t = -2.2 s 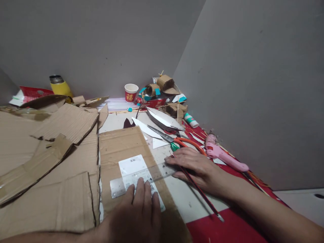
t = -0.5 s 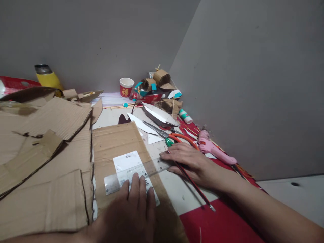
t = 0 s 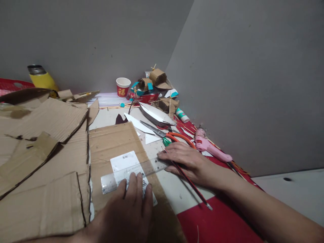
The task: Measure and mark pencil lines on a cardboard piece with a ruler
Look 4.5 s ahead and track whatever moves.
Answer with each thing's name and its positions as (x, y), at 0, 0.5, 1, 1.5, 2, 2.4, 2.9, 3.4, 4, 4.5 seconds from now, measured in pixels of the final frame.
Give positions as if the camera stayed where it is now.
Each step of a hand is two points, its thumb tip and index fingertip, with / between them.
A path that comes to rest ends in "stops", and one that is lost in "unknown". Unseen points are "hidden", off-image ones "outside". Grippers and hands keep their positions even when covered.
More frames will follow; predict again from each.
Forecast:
red pencil: (188, 180) (188, 178) (197, 185) (182, 181) (182, 180) (181, 183) (181, 182) (201, 157) (173, 154) (171, 154)
left hand: (154, 211)/(151, 187) (154, 211)/(150, 186) (149, 217)/(152, 190) (162, 241)/(154, 195) (159, 241)/(151, 198) (159, 236)/(150, 192) (145, 214)/(150, 191) (147, 212)/(149, 185) (146, 209)/(150, 185) (146, 209)/(150, 185)
right hand: (168, 169)/(158, 158) (169, 169)/(159, 155) (172, 169)/(161, 157) (165, 171)/(154, 160) (166, 169)/(154, 160) (165, 169)/(154, 161) (166, 168)/(154, 160) (162, 160)/(152, 160) (148, 158)/(148, 164) (147, 160)/(149, 166)

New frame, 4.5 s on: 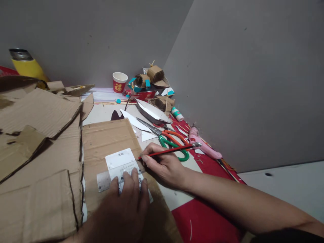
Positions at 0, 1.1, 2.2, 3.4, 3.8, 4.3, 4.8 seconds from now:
clear plastic ruler: (126, 173) (126, 173) (126, 173) (119, 177) (116, 178) stops
red pencil: (168, 151) (168, 151) (168, 149) (148, 144) (104, 145) (105, 144) (106, 143)
left hand: (141, 207)/(146, 182) (140, 206)/(145, 183) (143, 210)/(146, 183) (150, 212)/(143, 182) (145, 205)/(144, 184) (144, 207)/(144, 185) (142, 205)/(144, 184)
right hand: (143, 157)/(145, 163) (143, 157)/(145, 164) (143, 154)/(144, 160) (120, 168)/(122, 172) (87, 166)/(97, 168) (92, 169)/(98, 171) (93, 168)/(99, 172)

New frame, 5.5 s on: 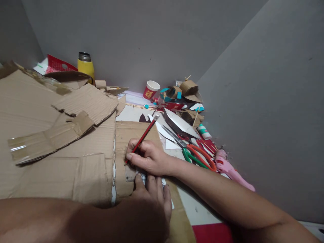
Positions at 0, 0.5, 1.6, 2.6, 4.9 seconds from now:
clear plastic ruler: (137, 173) (153, 170) (223, 163) (225, 172) (181, 155)
red pencil: (142, 138) (206, 150) outside outside (261, 207)
cardboard piece with white label: (144, 174) (144, 174) (135, 175) (185, 205) (185, 212)
left hand: (162, 210)/(165, 188) (164, 208)/(165, 188) (147, 118)/(143, 115) (146, 225)/(127, 201) (120, 192)/(112, 175)
right hand: (127, 156)/(130, 161) (161, 142)/(155, 148) (268, 211)/(254, 187) (280, 214)/(276, 187) (222, 181)/(214, 161)

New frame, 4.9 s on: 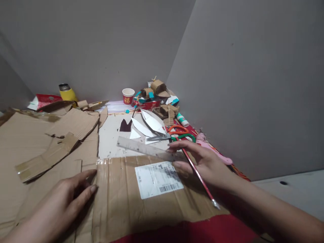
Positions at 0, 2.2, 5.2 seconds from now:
clear plastic ruler: (145, 149) (130, 173) (133, 173)
red pencil: (197, 174) (167, 182) (173, 177)
cardboard piece with white label: (154, 192) (149, 186) (149, 186)
left hand: (97, 186)/(97, 177) (101, 205)/(115, 185) unknown
right hand: (173, 162)/(169, 148) (160, 172)/(148, 166) (161, 172)/(155, 164)

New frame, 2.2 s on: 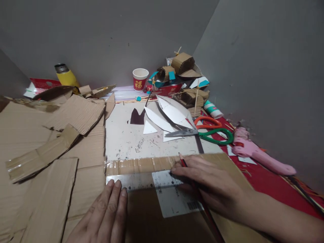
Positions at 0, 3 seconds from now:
red pencil: (201, 201) (213, 195)
right hand: (186, 181)/(172, 174) (190, 182)/(181, 171)

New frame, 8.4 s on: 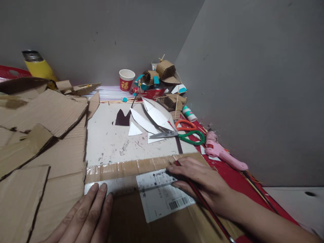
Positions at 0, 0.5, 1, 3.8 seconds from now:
clear plastic ruler: (132, 184) (131, 184) hidden (118, 187)
red pencil: (204, 201) (203, 201) (204, 178) (136, 159)
right hand: (178, 182)/(169, 171) (177, 182)/(168, 170) (165, 176)/(149, 171) (124, 176)/(133, 181)

